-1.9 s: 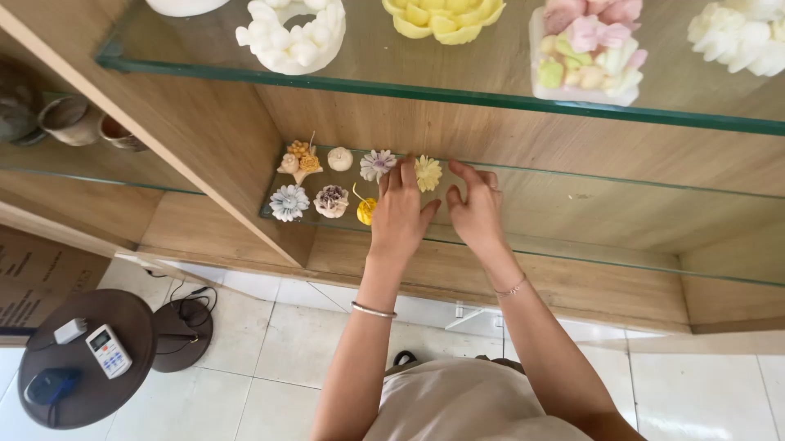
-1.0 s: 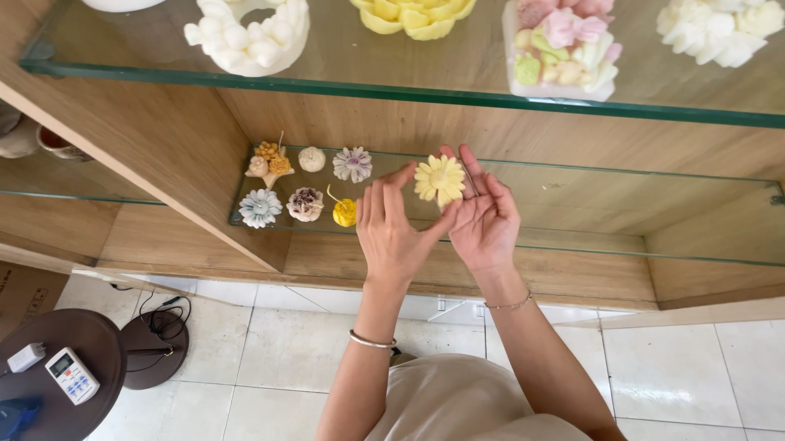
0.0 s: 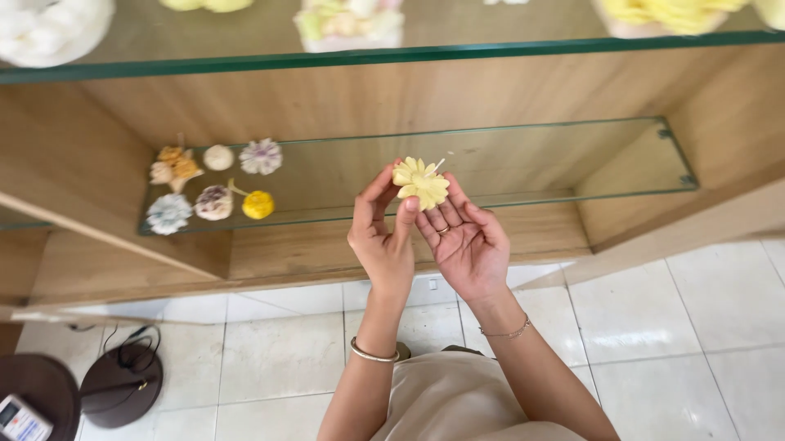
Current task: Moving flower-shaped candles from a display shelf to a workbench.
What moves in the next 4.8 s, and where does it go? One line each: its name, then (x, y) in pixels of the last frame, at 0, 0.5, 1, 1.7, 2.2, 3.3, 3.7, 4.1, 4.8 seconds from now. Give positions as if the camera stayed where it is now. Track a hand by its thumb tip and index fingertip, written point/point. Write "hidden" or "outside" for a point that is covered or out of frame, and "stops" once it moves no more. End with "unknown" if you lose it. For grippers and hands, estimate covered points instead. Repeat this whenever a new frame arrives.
pale yellow daisy candle: (421, 183) (666, 239) outside outside outside outside outside outside outside
left hand: (412, 195)/(391, 170) (639, 241)/(642, 211) outside outside outside outside outside outside outside
right hand: (472, 204)/(446, 173) (718, 285)/(694, 244) outside outside outside outside outside outside outside

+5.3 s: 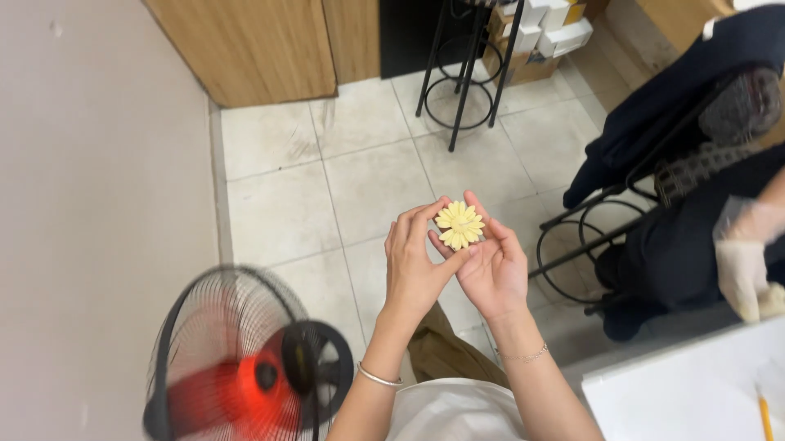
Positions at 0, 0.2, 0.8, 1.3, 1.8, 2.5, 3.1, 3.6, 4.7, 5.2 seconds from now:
pale yellow daisy candle: (459, 225) (478, 114) outside outside outside outside outside outside outside outside
left hand: (473, 251)/(443, 202) (491, 151)/(463, 105) (538, 40)/(547, 1) outside outside outside outside outside outside outside
right hand: (494, 222)/(466, 192) (506, 129)/(481, 109) (567, 24)/(547, 17) outside outside outside (784, 63)/(778, 69) (776, 77)/(769, 84) (780, 76)/(772, 77) outside

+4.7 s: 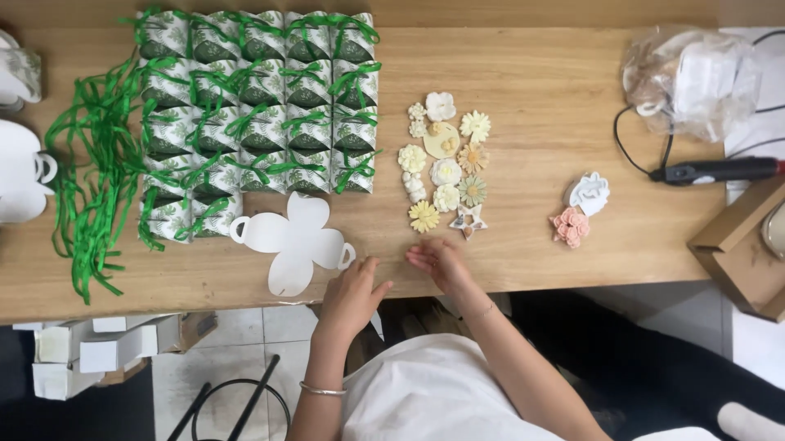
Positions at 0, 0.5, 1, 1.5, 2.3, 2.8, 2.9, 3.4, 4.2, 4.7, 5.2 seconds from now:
left hand: (389, 283)/(375, 263) (292, 350)/(268, 324) outside outside outside outside outside outside outside outside outside
right hand: (428, 241)/(423, 243) (337, 221)/(332, 223) outside outside outside outside outside outside outside outside outside

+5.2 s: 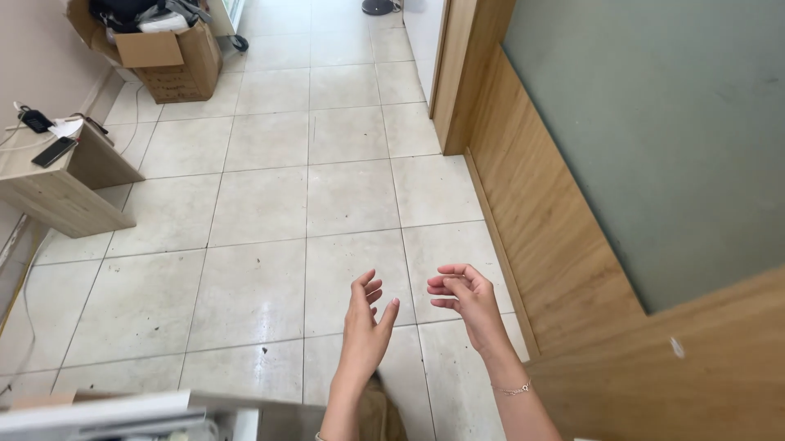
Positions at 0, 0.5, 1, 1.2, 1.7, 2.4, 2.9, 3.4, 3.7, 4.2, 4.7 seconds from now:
left hand: (396, 299)/(371, 272) (366, 126)/(353, 113) (366, 45)/(350, 34) (365, 10)/(351, 1) outside outside outside outside outside outside outside
right hand: (449, 276)/(440, 271) (410, 122)/(406, 120) (399, 40)/(399, 41) (396, 4)/(396, 6) outside outside outside outside outside outside outside

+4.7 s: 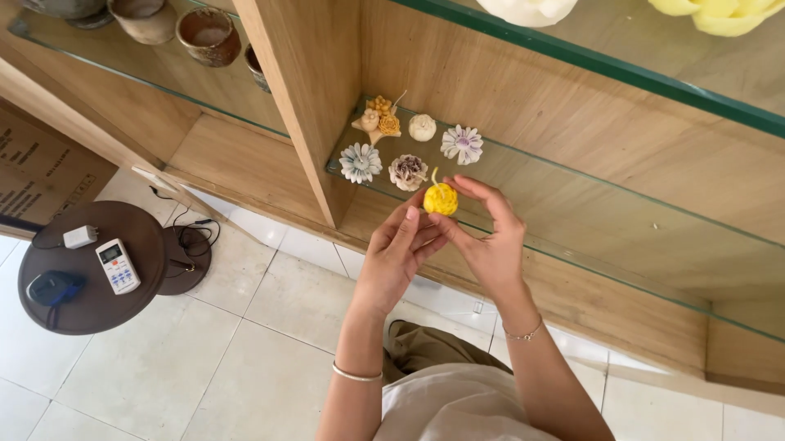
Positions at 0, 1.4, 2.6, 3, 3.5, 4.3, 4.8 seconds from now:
bright yellow round flower candle: (440, 200) (418, 284) outside outside outside outside outside
left hand: (408, 211)/(426, 191) (408, 305)/(417, 268) outside outside outside outside outside
right hand: (434, 214)/(458, 177) (484, 298)/(500, 266) outside outside outside outside outside

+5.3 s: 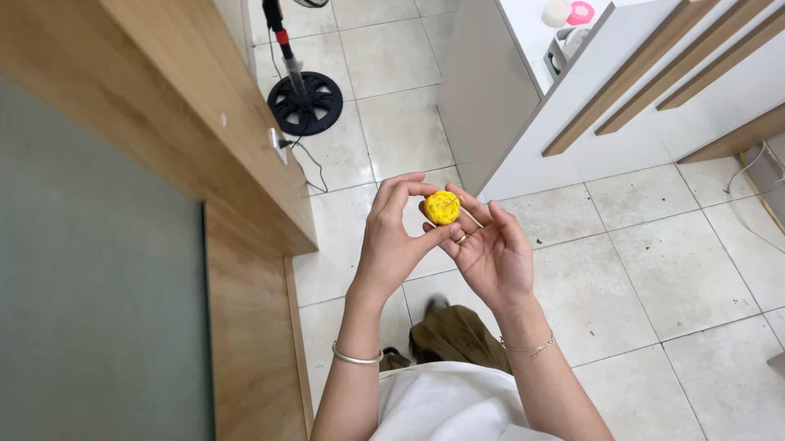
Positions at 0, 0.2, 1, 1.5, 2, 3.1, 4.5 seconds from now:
bright yellow round flower candle: (443, 207) (441, 129) outside outside outside outside outside
left hand: (454, 228)/(432, 192) (456, 145)/(429, 113) outside outside outside outside outside
right hand: (495, 202)/(450, 189) (484, 115)/(443, 108) outside outside outside outside outside

